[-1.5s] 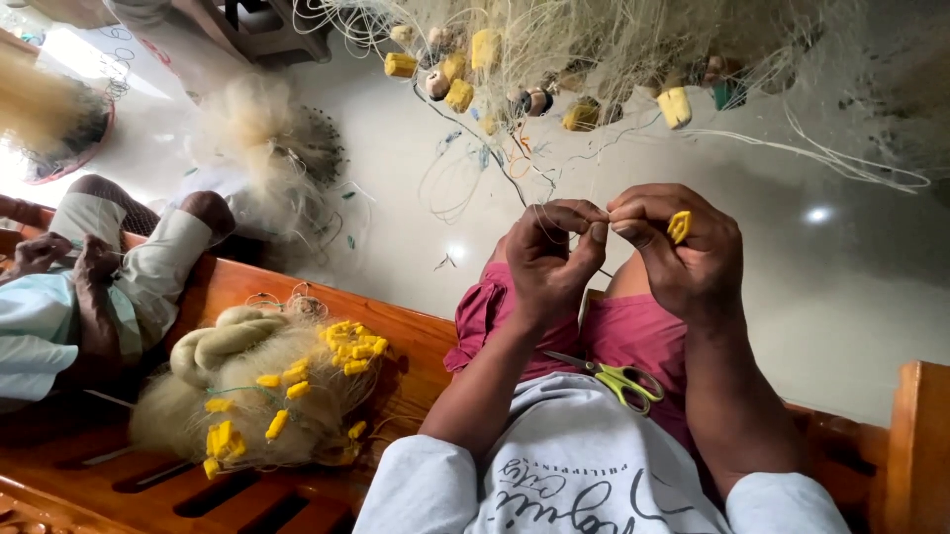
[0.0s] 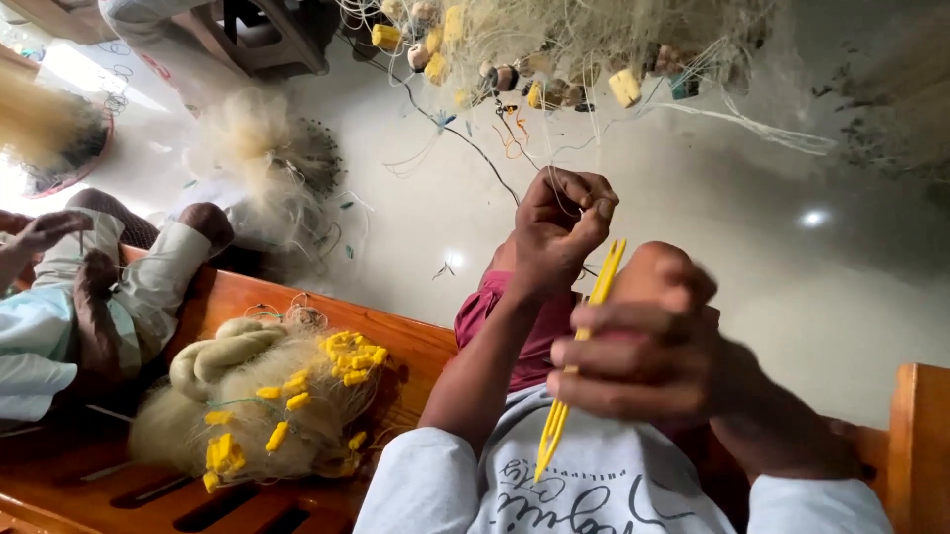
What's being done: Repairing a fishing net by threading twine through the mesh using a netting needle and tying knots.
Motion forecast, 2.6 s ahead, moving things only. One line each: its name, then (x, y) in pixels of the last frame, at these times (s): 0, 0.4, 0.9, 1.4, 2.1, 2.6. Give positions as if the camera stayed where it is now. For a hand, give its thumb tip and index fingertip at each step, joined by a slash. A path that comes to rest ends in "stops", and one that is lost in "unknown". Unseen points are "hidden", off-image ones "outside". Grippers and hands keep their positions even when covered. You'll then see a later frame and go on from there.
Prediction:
yellow netting needle: (580, 353) (641, 263) (651, 222) (827, 332) (654, 222) (690, 312)
fishing net with floats: (572, 42) (565, 48) (566, 46) (577, 52) (595, 44) (593, 44)
left hand: (606, 207)/(582, 206) (602, 213)/(571, 212) (604, 220)/(572, 220) (594, 215)/(573, 216) (624, 220)/(599, 225) (582, 238)/(559, 240)
right hand: (579, 369)/(552, 373) (641, 274)/(644, 256) (665, 237)/(662, 211) (804, 341)/(797, 307) (643, 218)/(649, 256) (655, 315)/(652, 318)

